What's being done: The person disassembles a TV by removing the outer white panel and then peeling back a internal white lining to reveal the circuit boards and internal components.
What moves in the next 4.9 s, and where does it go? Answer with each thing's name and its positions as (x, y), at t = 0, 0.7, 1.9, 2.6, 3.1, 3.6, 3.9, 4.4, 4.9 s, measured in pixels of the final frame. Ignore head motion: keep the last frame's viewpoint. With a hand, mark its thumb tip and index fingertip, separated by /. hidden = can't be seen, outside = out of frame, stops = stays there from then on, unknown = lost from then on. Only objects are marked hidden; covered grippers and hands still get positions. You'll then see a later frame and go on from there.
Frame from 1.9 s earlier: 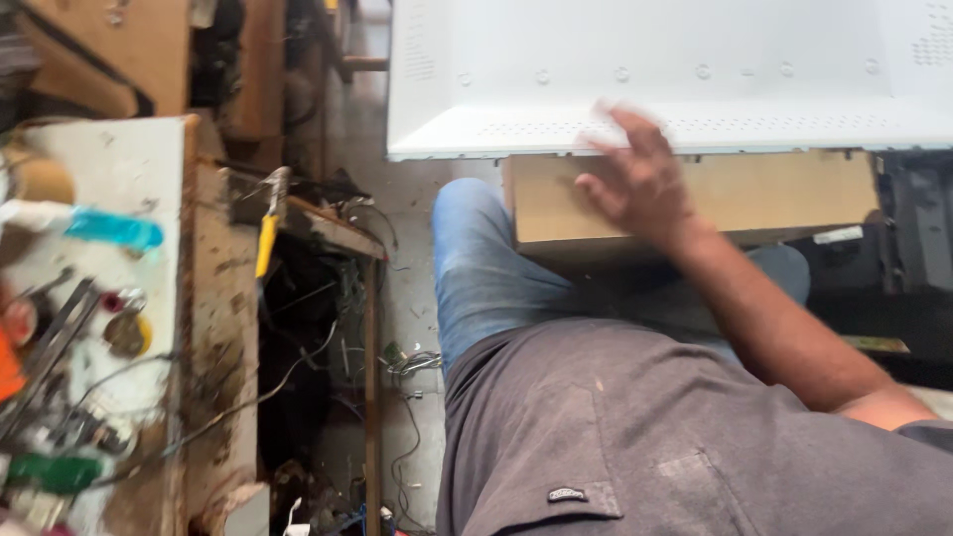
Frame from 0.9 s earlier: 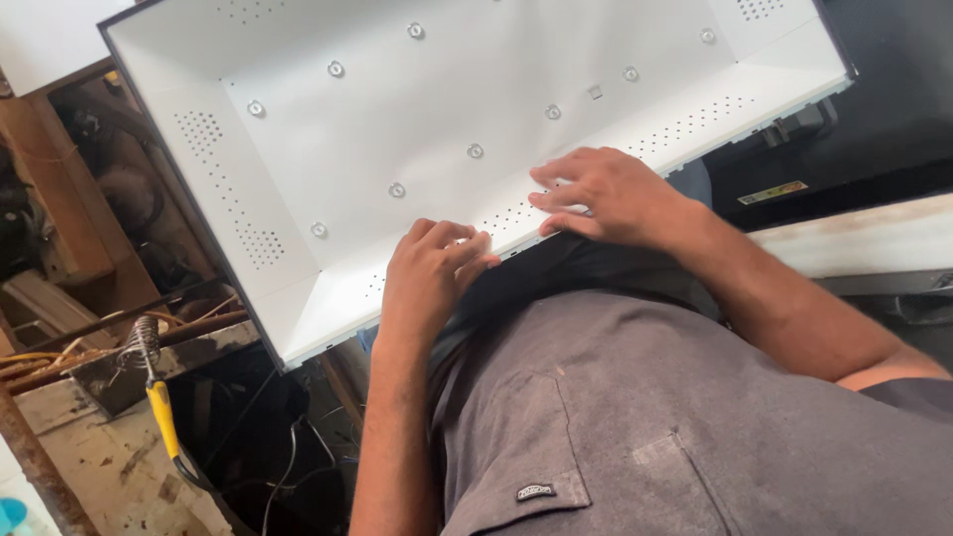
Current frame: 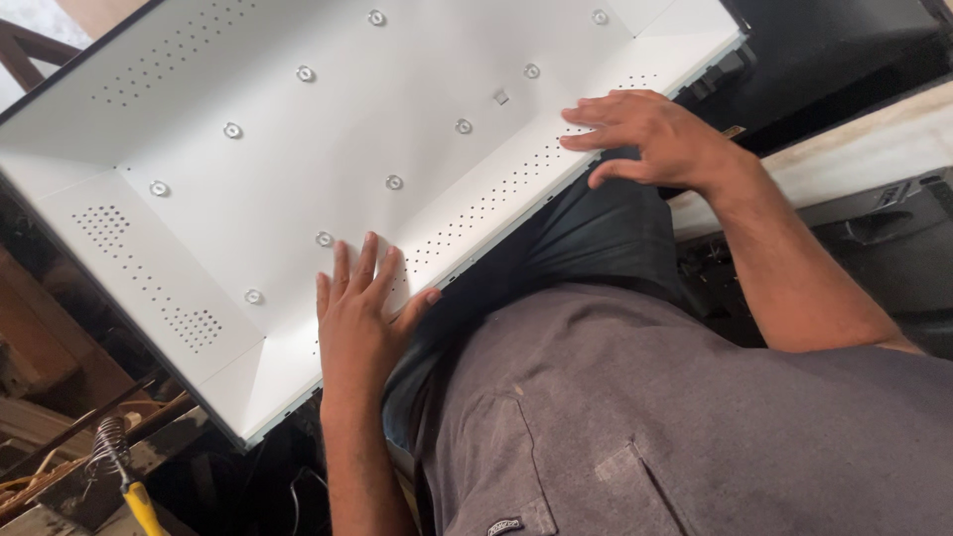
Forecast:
TV back panel with white perforated lining: (357, 134) (353, 152) (334, 122) (368, 158) (368, 158) (371, 144) (367, 147) (360, 154) (361, 163)
thin flat metal pry tool: hidden hidden outside outside (513, 328) (531, 233) (525, 221) (507, 217) (503, 225)
left hand: (441, 294)/(395, 250) (441, 270)/(426, 251) outside unknown
right hand: (588, 186)/(564, 145) (504, 222)/(484, 206) (525, 167)/(496, 165) (507, 195)/(486, 185) (553, 321)/(498, 236) (564, 261)/(534, 223) (553, 250)/(525, 213) (527, 251)/(508, 213) (523, 259)/(505, 220)

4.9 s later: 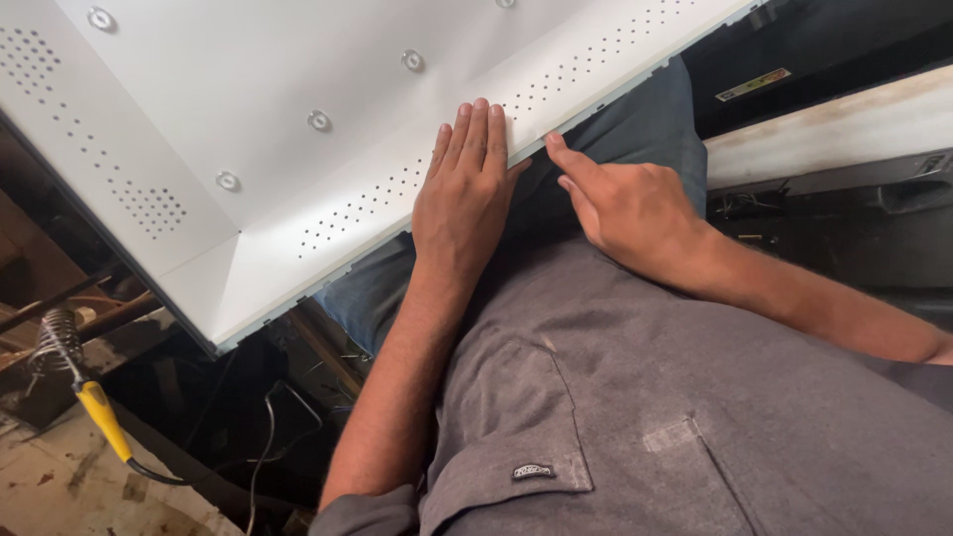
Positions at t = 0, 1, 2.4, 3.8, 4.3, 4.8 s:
TV back panel with white perforated lining: (380, 37) (374, 48) (372, 67) (384, 103) stops
thin flat metal pry tool: (552, 141) (531, 142) (521, 165) (527, 179) (525, 189) (500, 197)
left hand: (524, 164)/(491, 111) (524, 167)/(476, 105) (521, 170)/(486, 107) (492, 206)/(448, 145) (505, 211)/(436, 141) (462, 217)/(438, 128)
right hand: (563, 189)/(551, 138) (559, 155)/(537, 132) (539, 202)/(524, 167) (541, 213)/(532, 178) (532, 221)/(525, 192) (510, 231)/(496, 202)

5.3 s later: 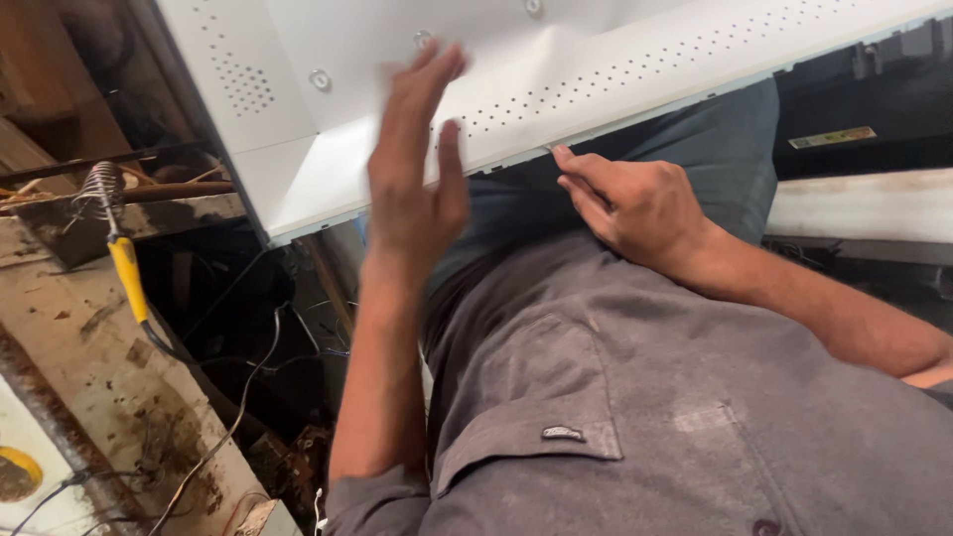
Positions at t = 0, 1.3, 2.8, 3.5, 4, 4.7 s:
TV back panel with white perforated lining: (491, 22) (498, 41) (441, 74) (444, 79) (406, 63) (386, 46)
thin flat metal pry tool: (557, 150) (532, 148) (577, 170) (576, 171) (580, 146) (574, 116)
left hand: (437, 120)/(442, 60) (191, 157)/(270, 116) (297, 214)/(321, 171) (299, 211)/(325, 168) (310, 209)/(317, 166) (307, 207)/(324, 163)
right hand: (563, 186)/(558, 157) (540, 186)/(532, 153) (599, 216)/(593, 181) (591, 211)/(587, 180) (592, 188)/(588, 151) (586, 152)/(584, 121)

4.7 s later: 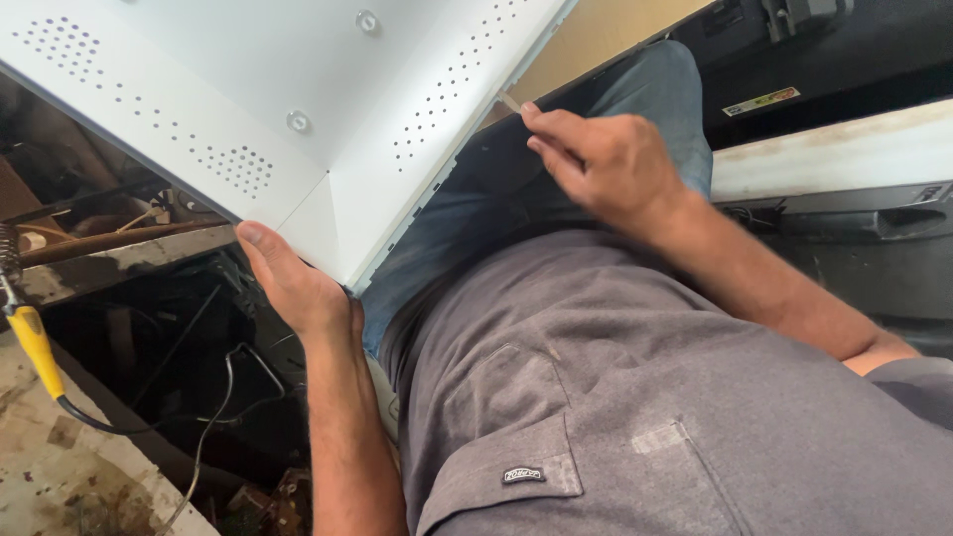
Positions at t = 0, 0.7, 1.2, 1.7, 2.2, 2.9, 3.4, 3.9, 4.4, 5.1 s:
TV back panel with white perforated lining: (305, 52) (297, 34) (274, 52) (281, 43) (290, 47) (318, 69) (345, 89) (347, 89) (335, 69) (338, 80)
thin flat metal pry tool: (517, 107) (505, 95) (497, 67) (508, 36) (513, 63) (494, 121) (457, 171) (453, 166) (518, 52) (450, 142)
left hand: (243, 235)/(259, 186) (236, 229)/(257, 181) (234, 214)/(261, 167) (240, 207)/(257, 158) (243, 225)/(263, 177) (245, 225)/(274, 180) (254, 197)/(276, 147) (257, 192)/(277, 139) (246, 190)/(268, 143) (254, 186)/(275, 134)
right hand: (534, 143)/(527, 112) (521, 138)/(519, 101) (513, 105)/(506, 72) (514, 67)/(512, 37) (527, 100)/(524, 70) (518, 161)/(504, 131) (494, 201)/(478, 170) (483, 195)/(464, 167) (540, 83)/(531, 61) (480, 167)/(458, 140)

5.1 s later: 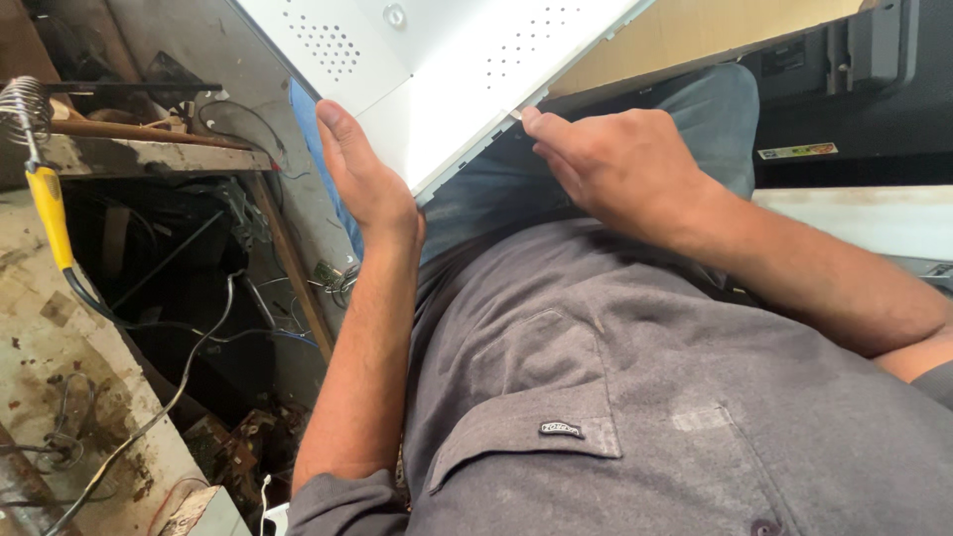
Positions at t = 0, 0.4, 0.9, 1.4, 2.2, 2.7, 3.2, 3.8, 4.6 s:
TV back panel with white perforated lining: (424, 30) (433, 25) (429, 27) (429, 28) (448, 41) (453, 42) (435, 5) outside outside
thin flat metal pry tool: (520, 116) (526, 118) (523, 121) (490, 140) (468, 163) (458, 173) (615, 34) (652, 60) (617, 92)
left hand: (320, 112)/(345, 68) (328, 113)/(356, 67) (327, 114)/(355, 71) (329, 116)/(357, 71) (328, 125)/(364, 73) (326, 126)/(360, 60) (330, 106)/(364, 75) outside (563, 80)/(569, 68)
right hand: (542, 147)/(528, 116) (536, 150)/(529, 119) (542, 159)/(533, 128) (518, 176)/(502, 145) (496, 198)/(475, 165) (482, 205)/(469, 178) (623, 68)/(627, 35) (650, 75)/(662, 67) (624, 121)/(627, 103)

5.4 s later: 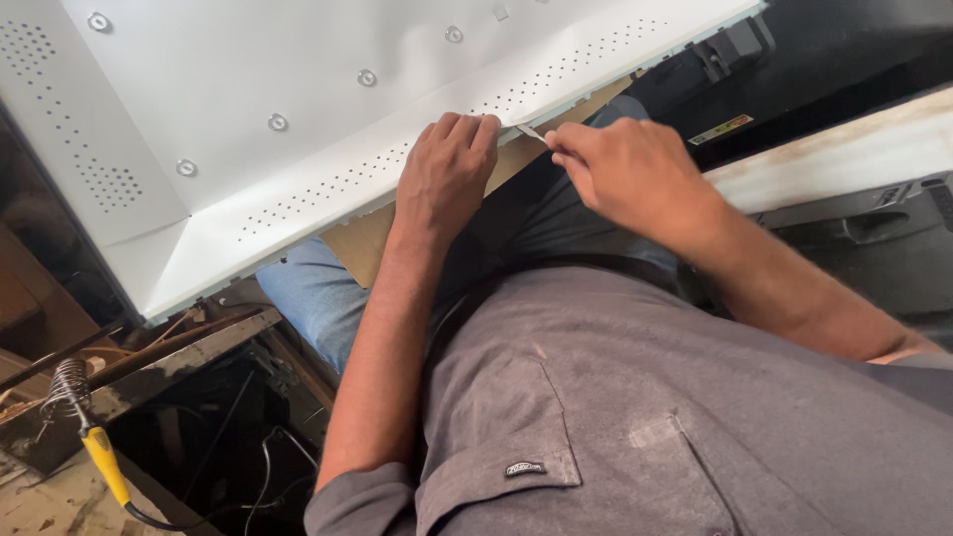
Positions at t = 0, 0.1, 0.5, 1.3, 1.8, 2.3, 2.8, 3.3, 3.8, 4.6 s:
TV back panel with white perforated lining: (350, 52) (348, 51) (347, 46) (338, 42) (347, 44) (346, 43) (342, 38) (346, 35) stops
thin flat metal pry tool: (536, 136) (538, 131) (538, 124) (508, 180) (539, 130) (542, 123) (538, 120) (542, 123) (578, 103) (554, 102)
left hand: (485, 143)/(485, 135) (481, 140)/(483, 135) (491, 123)/(488, 124) (489, 120)/(478, 123) (496, 120)/(490, 115) (496, 116)/(497, 109) (492, 114)/(495, 108) (494, 111)/(502, 102) (507, 110)/(515, 88) (517, 112)/(521, 91)
right hand: (555, 153)/(557, 143) (558, 146)/(561, 136) (569, 135)/(569, 122) (542, 184)/(527, 172) (566, 151)/(555, 131) (566, 145)/(559, 126) (563, 144)/(557, 126) (565, 146)/(559, 129) (589, 132)/(583, 111) (567, 125)/(565, 107)

